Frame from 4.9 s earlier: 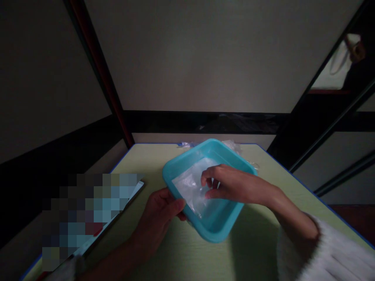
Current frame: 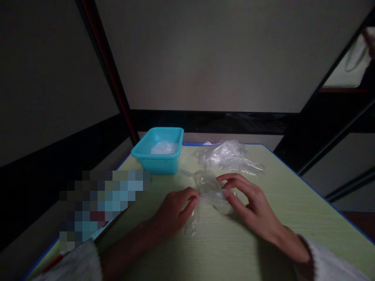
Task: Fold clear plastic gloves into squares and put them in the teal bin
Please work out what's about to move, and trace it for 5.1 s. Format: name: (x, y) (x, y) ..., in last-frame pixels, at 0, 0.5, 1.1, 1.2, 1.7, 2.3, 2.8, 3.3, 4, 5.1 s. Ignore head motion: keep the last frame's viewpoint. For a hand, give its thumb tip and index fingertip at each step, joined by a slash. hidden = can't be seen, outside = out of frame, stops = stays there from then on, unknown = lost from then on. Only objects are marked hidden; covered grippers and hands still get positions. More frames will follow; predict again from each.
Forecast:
clear plastic glove: (206, 197) (223, 217) (210, 219) (210, 216) (208, 220) (206, 219) (205, 220) (206, 219) (205, 220) (205, 222)
right hand: (226, 191)/(224, 196) (232, 175)/(234, 181) (232, 188)/(230, 178) (235, 193)/(230, 182) (222, 192)/(214, 184) (213, 210)/(212, 180) (214, 218)/(202, 208) (209, 213)/(203, 190) (214, 199)/(209, 198) (216, 200)/(210, 197)

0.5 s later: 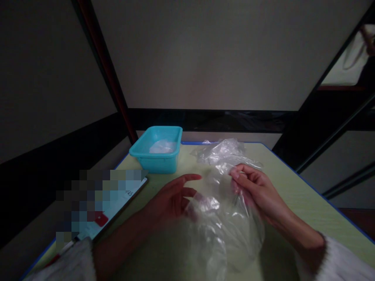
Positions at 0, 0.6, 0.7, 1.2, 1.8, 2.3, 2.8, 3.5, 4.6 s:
clear plastic glove: (221, 215) (209, 217) (209, 214) (207, 218) (205, 217) (204, 218) (204, 217) (204, 218) (203, 220)
right hand: (230, 173)/(232, 180) (230, 186)/(228, 176) (233, 191)/(229, 180) (221, 190)/(213, 182) (211, 208)/(211, 179) (213, 216)/(201, 207) (208, 211)/(202, 188) (213, 197)/(208, 196) (214, 198)/(209, 195)

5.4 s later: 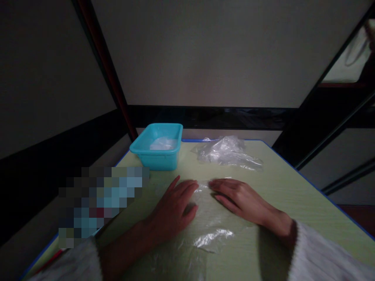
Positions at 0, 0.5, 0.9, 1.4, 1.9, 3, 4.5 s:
clear plastic glove: (205, 215) (205, 216) (206, 216) (208, 211) (207, 203) (204, 211) (204, 198)
left hand: (193, 204)/(200, 188) (195, 207)/(200, 188) (197, 214)/(201, 186) (191, 197)/(194, 178) (196, 208)/(203, 193) (198, 208)/(204, 210) (208, 243)/(218, 216)
right hand: (215, 197)/(208, 190) (215, 197)/(208, 187) (214, 201)/(209, 184) (226, 188)/(222, 179) (220, 195)/(213, 179) (211, 244)/(210, 243) (224, 189)/(218, 183)

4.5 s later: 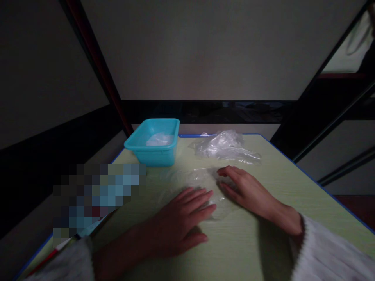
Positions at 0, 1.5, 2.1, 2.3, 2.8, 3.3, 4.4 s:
clear plastic glove: (202, 194) (202, 203) (212, 211) (214, 216) (218, 216) (216, 215) (215, 213)
left hand: (206, 238)/(216, 210) (184, 188)/(187, 173) (194, 213)/(197, 180) (198, 227)/(205, 186) (187, 192)/(193, 171) (201, 226)/(213, 205) (201, 234)/(213, 213)
right hand: (222, 184)/(216, 177) (221, 214)/(214, 220) (228, 187)/(217, 180) (227, 193)/(213, 181) (230, 187)/(221, 188) (230, 182)/(218, 176) (228, 182)/(222, 182)

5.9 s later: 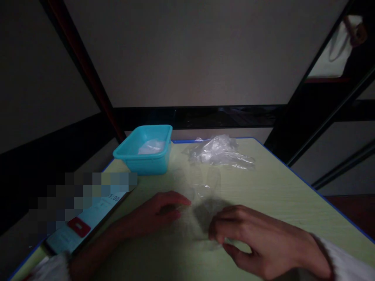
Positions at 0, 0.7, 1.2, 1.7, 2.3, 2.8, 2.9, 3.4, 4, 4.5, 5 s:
clear plastic glove: (200, 209) (208, 200) (199, 184) (197, 185) (198, 192) (199, 202) (198, 201) (197, 203) (197, 205) (197, 208) (200, 220)
left hand: (182, 211)/(191, 206) (185, 216)/(192, 206) (188, 187)/(184, 194) (189, 184)/(181, 191) (188, 188)/(180, 194) (186, 206)/(182, 200) (184, 210)/(182, 194) (183, 212)/(185, 183) (184, 208)/(191, 197) (184, 216)/(201, 218) (179, 250)/(204, 244)
right hand: (231, 248)/(219, 256) (217, 192)/(219, 189) (220, 176)/(222, 164) (218, 200)/(218, 172) (213, 195)/(215, 179) (215, 203)/(209, 181) (216, 203)/(209, 182) (214, 216)/(203, 187) (213, 217)/(197, 196) (222, 232)/(195, 200) (243, 271)/(196, 223)

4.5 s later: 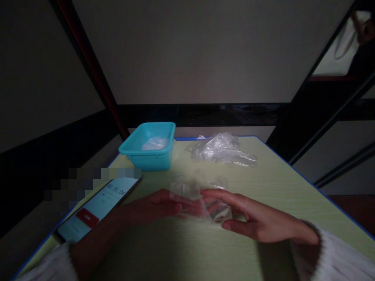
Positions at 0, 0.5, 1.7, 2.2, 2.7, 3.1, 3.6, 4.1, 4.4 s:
clear plastic glove: (200, 201) (203, 213) (199, 200) (199, 195) (198, 195) (205, 203) (204, 234) (203, 229) (203, 228)
left hand: (189, 208)/(205, 211) (184, 240)/(208, 234) (185, 191)/(182, 169) (187, 197)/(182, 172) (189, 193)/(187, 170) (173, 187)/(188, 166) (172, 242)/(203, 240) (201, 243)/(210, 201) (198, 244)/(206, 196)
right hand: (224, 225)/(199, 194) (244, 260)/(200, 215) (219, 199)/(210, 185) (220, 194)/(215, 179) (219, 193)/(219, 172) (228, 213)/(218, 174) (216, 192)/(207, 191) (211, 200)/(203, 179) (210, 198)/(209, 177)

